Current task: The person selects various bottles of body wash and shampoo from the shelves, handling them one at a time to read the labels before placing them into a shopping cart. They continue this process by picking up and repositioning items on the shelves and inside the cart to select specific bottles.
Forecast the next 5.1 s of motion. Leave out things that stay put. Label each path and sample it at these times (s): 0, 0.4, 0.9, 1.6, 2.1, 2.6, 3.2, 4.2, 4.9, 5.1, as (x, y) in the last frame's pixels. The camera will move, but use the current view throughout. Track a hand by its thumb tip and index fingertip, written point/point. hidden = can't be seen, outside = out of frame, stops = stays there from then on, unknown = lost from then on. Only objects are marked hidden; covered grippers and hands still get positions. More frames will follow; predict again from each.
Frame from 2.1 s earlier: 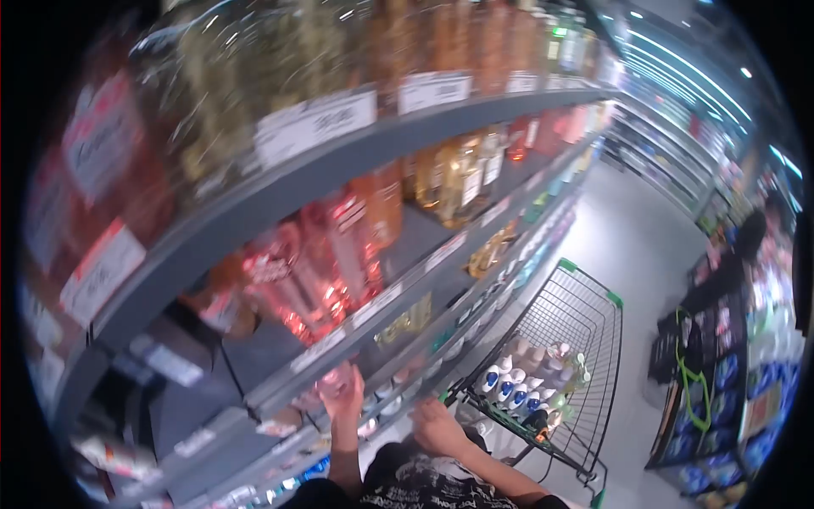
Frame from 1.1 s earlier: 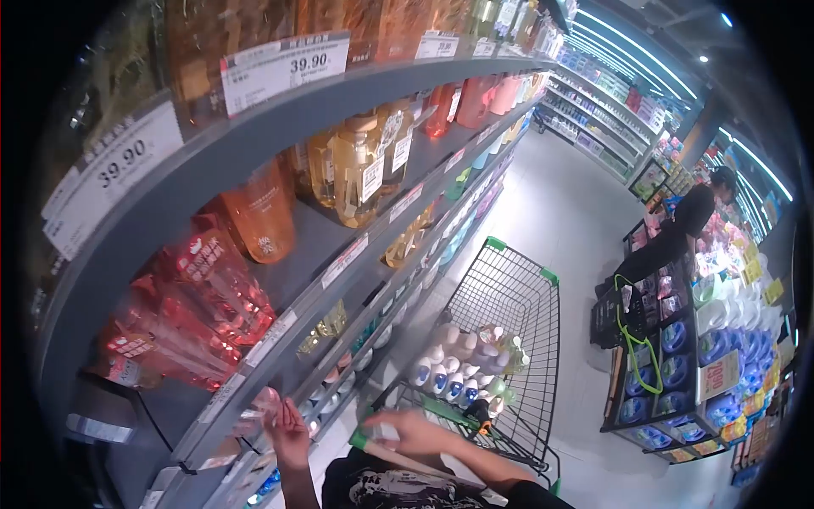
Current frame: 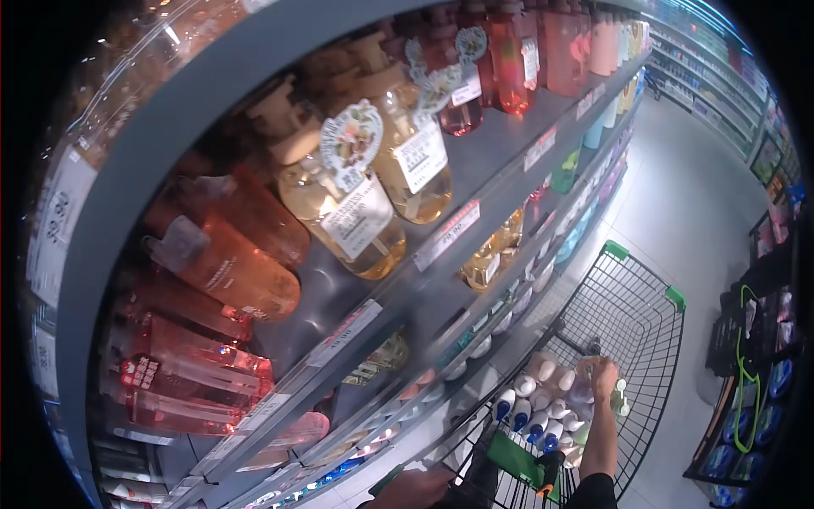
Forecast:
shopping cart with green corners: (585, 375) (575, 396) outside outside (532, 464) (528, 470) (500, 482) (532, 492) (583, 429) (584, 420)
orange pump bottle with pink label: (586, 379) (591, 377) outside (390, 488) (252, 308) (273, 312) (180, 494) (152, 422) (162, 428) (162, 428)
left hand: (445, 489)/(453, 478) (445, 493)/(453, 476) (385, 507)/(451, 470) outside/(357, 459) (433, 504)/(442, 481) (429, 504)/(440, 485) (433, 494)/(440, 479) (428, 502)/(436, 487) (433, 494)/(441, 482) (432, 492)/(440, 483)
right hand: (601, 364)/(601, 360) (607, 382)/(620, 363) outside outside/(382, 487) (220, 349)/(245, 280) (222, 344)/(301, 280) outside/(145, 467) (169, 461)/(148, 433) (573, 477)/(576, 479) (575, 454)/(586, 454)

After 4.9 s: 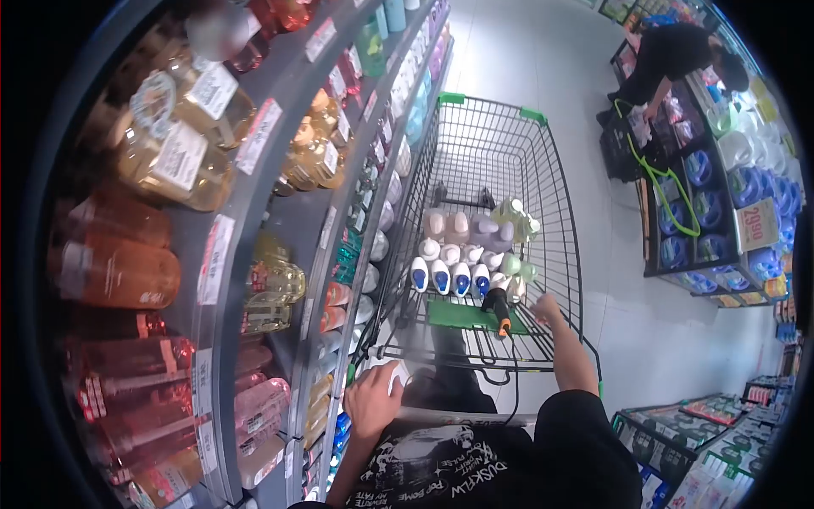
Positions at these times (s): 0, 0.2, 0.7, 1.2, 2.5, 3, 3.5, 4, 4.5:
shopping cart with green corners: (483, 242) (484, 238) (483, 232) (481, 256) (473, 334) (540, 451) (495, 340) (477, 227) (493, 183)
yellow-green pump bottle: (511, 214) (511, 214) (511, 214) (511, 214) (511, 315) (501, 425) (409, 320) (305, 222) (280, 210)
left hand: (396, 379)/(394, 363) (395, 378)/(394, 365) (390, 375)/(391, 362) (379, 392)/(377, 379) (369, 452)/(365, 440) (517, 482)/(520, 424) (447, 356)/(403, 316) (322, 223)/(289, 219) (262, 203)/(259, 214)
right hand: (528, 309)/(534, 310) (514, 286)/(526, 283) (511, 288)/(526, 285) (499, 302)/(515, 298) (515, 326)/(528, 305) (611, 427)/(626, 375) (429, 465)/(422, 438) (416, 404)/(415, 386) (431, 358)/(426, 340)

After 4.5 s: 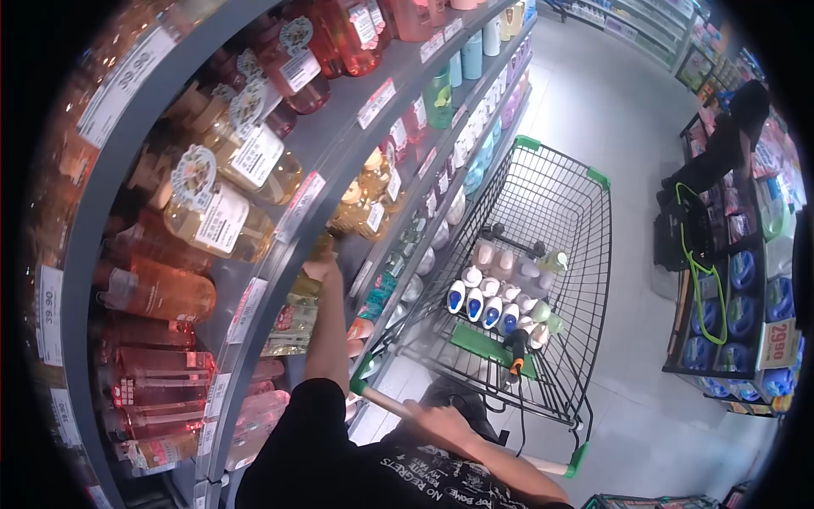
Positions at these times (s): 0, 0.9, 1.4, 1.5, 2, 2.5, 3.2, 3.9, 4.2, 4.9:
shopping cart with green corners: (521, 280) (538, 257) (538, 257) (538, 257) (538, 257) (531, 264) (533, 262) (523, 281) (505, 312) (439, 410)
yellow-green pump bottle: (552, 265) (562, 249) (580, 229) (578, 231) (450, 303) (349, 264) (324, 261) (320, 279) stops
left hand: (305, 239)/(301, 244) (449, 328)/(456, 321) (458, 325)/(460, 311) (469, 332)/(468, 300) (473, 340)/(448, 285) (366, 274)/(340, 252) (339, 266)/(311, 262) (411, 378)/(403, 382) (390, 413)/(384, 415) outside
right hand: (414, 427)/(414, 410) (557, 247)/(569, 240) (587, 240)/(587, 225) (591, 245)/(588, 221) (518, 295)/(520, 275) (433, 407)/(432, 379) (437, 400)/(436, 381) (430, 410)/(438, 398) (410, 447)/(415, 436) outside

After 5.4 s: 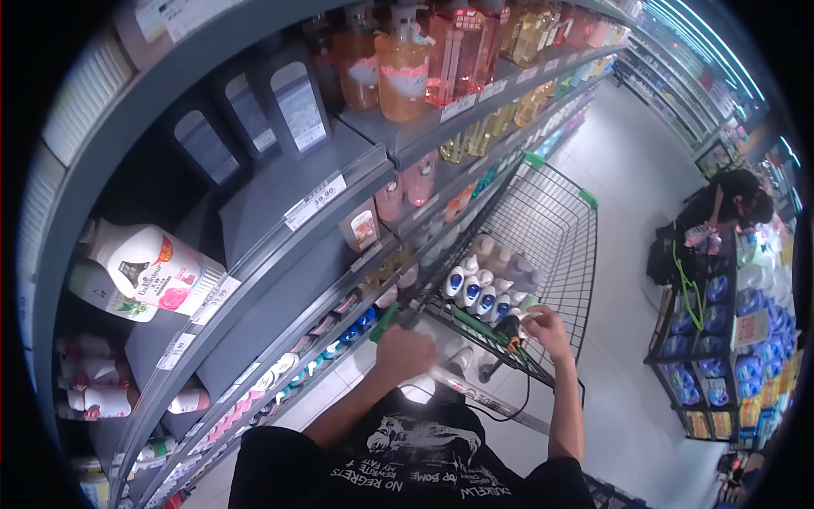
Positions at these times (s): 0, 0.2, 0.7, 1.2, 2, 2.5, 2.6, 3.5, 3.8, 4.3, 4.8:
shopping cart with green corners: (511, 270) (497, 283) (468, 309) (455, 324) (472, 313) stops
dusty pink rectangular bottle: (501, 257) (501, 257) (456, 299) (445, 307) (322, 437) (314, 298) (315, 275) (331, 242) stops
dusty pink rectangular bottle: (483, 247) (483, 247) (483, 247) (483, 247) (483, 247) (483, 247) (483, 247) (483, 247) (437, 278) (447, 278) (331, 356)
left hand: (433, 348)/(422, 351) (399, 370)/(390, 371) (333, 403)/(329, 406) (312, 405)/(306, 410) (341, 394)/(343, 362) (320, 296)/(302, 275) (329, 288)/(308, 264) (334, 344)/(337, 328) (336, 372)/(336, 368) (336, 366)/(335, 363) (342, 362)/(326, 324)
right hand: (525, 322)/(527, 311) (513, 324)/(517, 316) (452, 302)/(473, 296) (438, 310)/(455, 303) (311, 481)/(285, 459) (375, 434)/(384, 415) (383, 433)/(392, 415) (444, 312)/(462, 302) (430, 277)/(441, 269) (445, 278)/(450, 270) (338, 405)/(321, 380)

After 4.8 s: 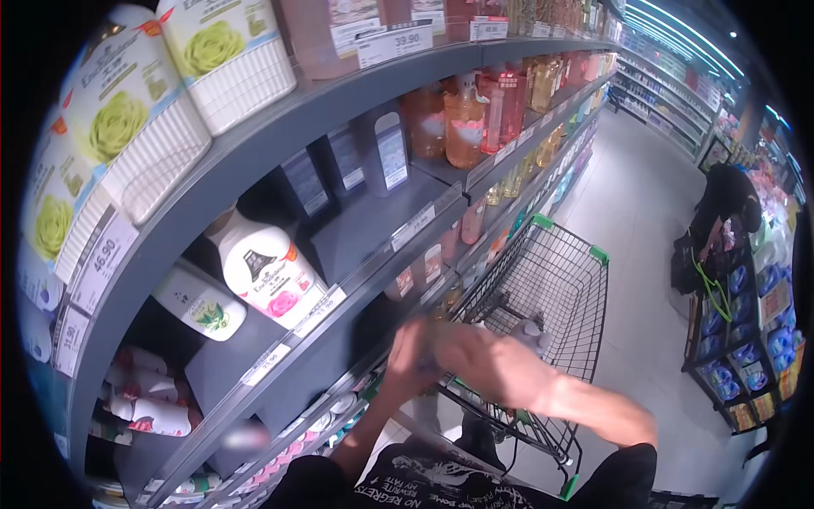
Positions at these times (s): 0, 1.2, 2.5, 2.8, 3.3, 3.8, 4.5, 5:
dusty pink rectangular bottle: (439, 350) (371, 299) (377, 302) stops
purple rectangular bottle: (538, 348) (538, 348) (571, 336) (531, 371) (476, 341) (392, 196) (354, 173) (347, 172)
left hand: (440, 363)/(429, 326) (380, 305)/(359, 295) (462, 383)/(460, 361) (497, 419)/(506, 371) (443, 389)/(413, 349) (424, 393)/(424, 384) stops
right hand: (462, 377)/(449, 354) (545, 394)/(553, 375) (586, 338)/(601, 296) (572, 336)/(593, 275) (451, 374)/(478, 325) (355, 233)/(405, 172) (322, 193)/(371, 150) (336, 184)/(371, 150)

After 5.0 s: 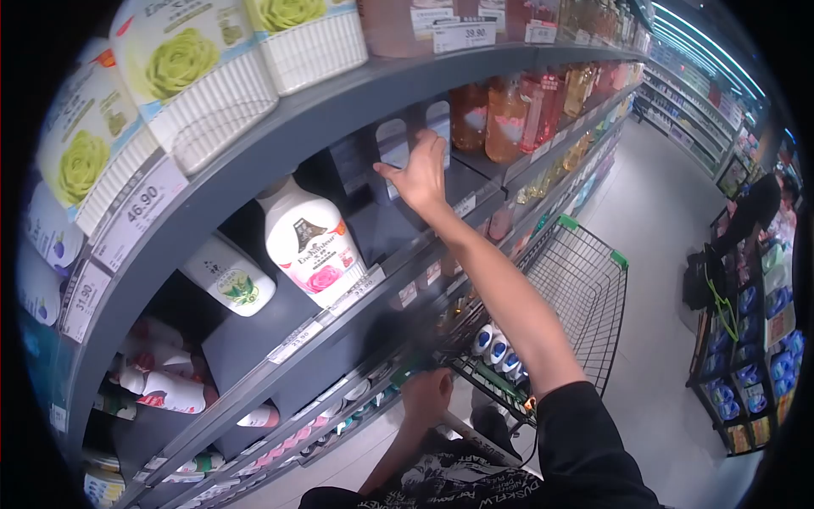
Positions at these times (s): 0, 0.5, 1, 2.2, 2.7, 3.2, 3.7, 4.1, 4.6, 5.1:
shopping cart with green corners: (541, 324) (552, 324) (552, 324) (552, 324) (552, 324) (551, 327) (547, 325) (541, 331) (545, 334) (530, 356)
purple rectangular bottle: (545, 328) (545, 328) (544, 327) (541, 383) (527, 331) (478, 163) (451, 152) stops
left hand: (448, 382)/(446, 374) (445, 377)/(448, 372) (443, 379)/(448, 373) (518, 426)/(533, 379) (486, 367)/(469, 327) (443, 382)/(444, 374) (446, 381)/(444, 372) (447, 382)/(445, 375) (447, 385)/(441, 387) (420, 423)/(415, 424)
right hand: (382, 166)/(419, 135) (551, 302)/(566, 294) (544, 324)/(553, 319) (570, 353)/(561, 281) (518, 350)/(542, 314) (449, 183)/(497, 141) (423, 154)/(470, 119) (446, 171)/(485, 139) (508, 386)/(511, 383) (477, 424)/(476, 421)

